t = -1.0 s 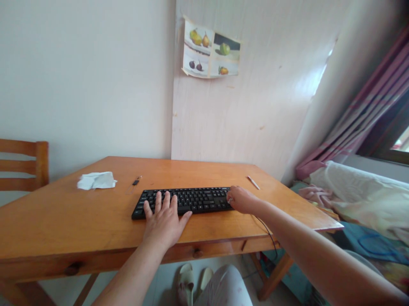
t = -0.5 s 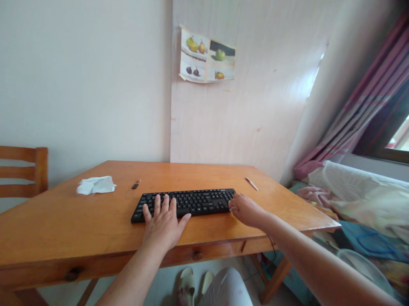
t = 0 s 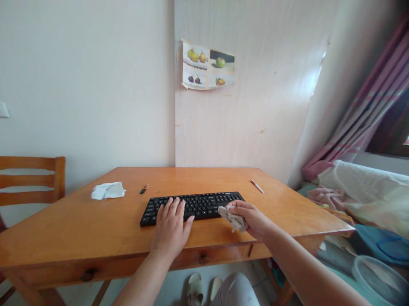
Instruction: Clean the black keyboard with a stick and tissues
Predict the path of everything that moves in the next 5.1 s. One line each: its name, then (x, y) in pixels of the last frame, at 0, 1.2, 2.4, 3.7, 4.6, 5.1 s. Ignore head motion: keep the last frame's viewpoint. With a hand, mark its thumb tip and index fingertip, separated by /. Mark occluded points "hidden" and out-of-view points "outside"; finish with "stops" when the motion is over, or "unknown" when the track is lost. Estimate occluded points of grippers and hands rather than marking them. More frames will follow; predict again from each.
crumpled white tissue wad: (233, 218) (195, 221) (230, 191) (244, 206) (239, 194) (244, 201)
left hand: (191, 217)/(185, 202) (189, 228)/(193, 227) (190, 221)/(180, 203) stops
right hand: (230, 210)/(230, 210) (195, 212)/(195, 215) (232, 191)/(229, 191) (246, 207)/(243, 209) (240, 195)/(237, 195) (246, 203)/(243, 203)

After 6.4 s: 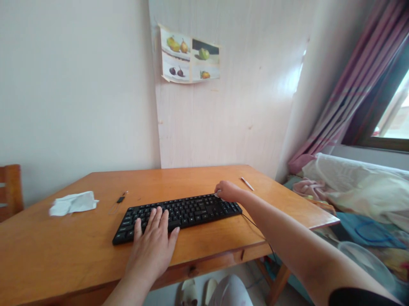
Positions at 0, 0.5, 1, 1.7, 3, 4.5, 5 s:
crumpled white tissue wad: (217, 195) (231, 191) (235, 198) (242, 209) (233, 206) (228, 203) (227, 205)
right hand: (219, 195)/(216, 195) (234, 191)/(231, 192) unknown

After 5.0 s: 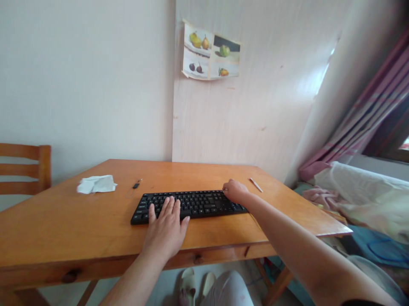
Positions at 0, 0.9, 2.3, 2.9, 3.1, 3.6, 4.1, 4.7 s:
crumpled white tissue wad: (235, 202) (232, 206) hidden (221, 226) (222, 226) (223, 226) (217, 217) (192, 217)
left hand: (186, 217)/(179, 202) (186, 217)/(179, 202) (181, 220)/(183, 223) (181, 220)/(182, 225) (181, 220)/(182, 225) (181, 220)/(182, 224) (198, 217)/(200, 206) (195, 220)/(195, 214)
right hand: (227, 191)/(224, 192) (235, 208)/(234, 211) unknown

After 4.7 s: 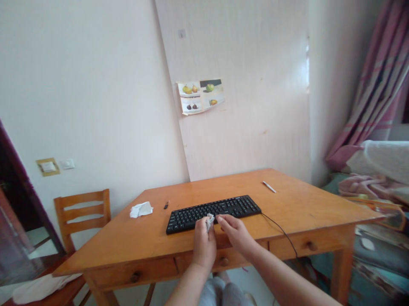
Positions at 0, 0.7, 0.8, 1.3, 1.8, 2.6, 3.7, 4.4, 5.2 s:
crumpled white tissue wad: (210, 221) (245, 208) (252, 207) (257, 208) (238, 213) (200, 225) (240, 202) (251, 207) (216, 212)
left hand: (212, 223)/(212, 219) (244, 213)/(249, 206) (250, 213)/(256, 206) (255, 214)/(259, 216) (236, 221)/(240, 223) (196, 231)/(201, 233) (238, 206)/(242, 204) (249, 208)/(251, 210) (212, 216)/(218, 217)
right hand: (222, 216)/(216, 219) (261, 208)/(257, 207) (263, 208)/(257, 207) (263, 209)/(257, 210) stops

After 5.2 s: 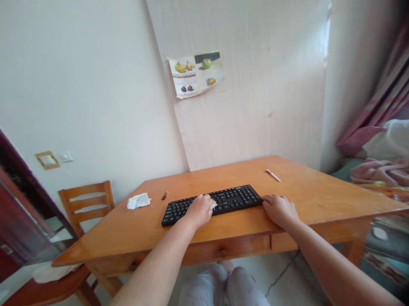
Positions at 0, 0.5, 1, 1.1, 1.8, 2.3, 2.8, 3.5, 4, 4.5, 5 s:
crumpled white tissue wad: (213, 204) (190, 210) (172, 213) (169, 213) (243, 189) (249, 193) (219, 199) (186, 207) (175, 206) (238, 190) (243, 191)
left hand: (210, 208)/(216, 209) (186, 215)/(193, 213) (169, 219)/(176, 217) (166, 218)/(173, 216) (241, 193)/(245, 191) (245, 196)/(248, 199) (215, 202)/(220, 203) (181, 212)/(188, 211) (173, 210)/(179, 209) (234, 192)/(239, 192) (240, 195)/(244, 197)

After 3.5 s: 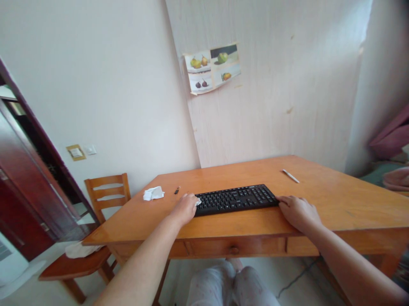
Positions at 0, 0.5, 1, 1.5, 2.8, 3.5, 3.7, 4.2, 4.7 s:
crumpled white tissue wad: (198, 201) (187, 200) (251, 189) (256, 190) (189, 198) (267, 186) (264, 188) (233, 190) (205, 194)
left hand: (193, 206)/(200, 205) (185, 203)/(191, 203) (247, 191)/(252, 191) (253, 193)/(257, 196) (186, 200)/(192, 201) (263, 188)/(267, 190) (259, 190)/(263, 192) (229, 193)/(234, 194) (201, 198)/(207, 198)

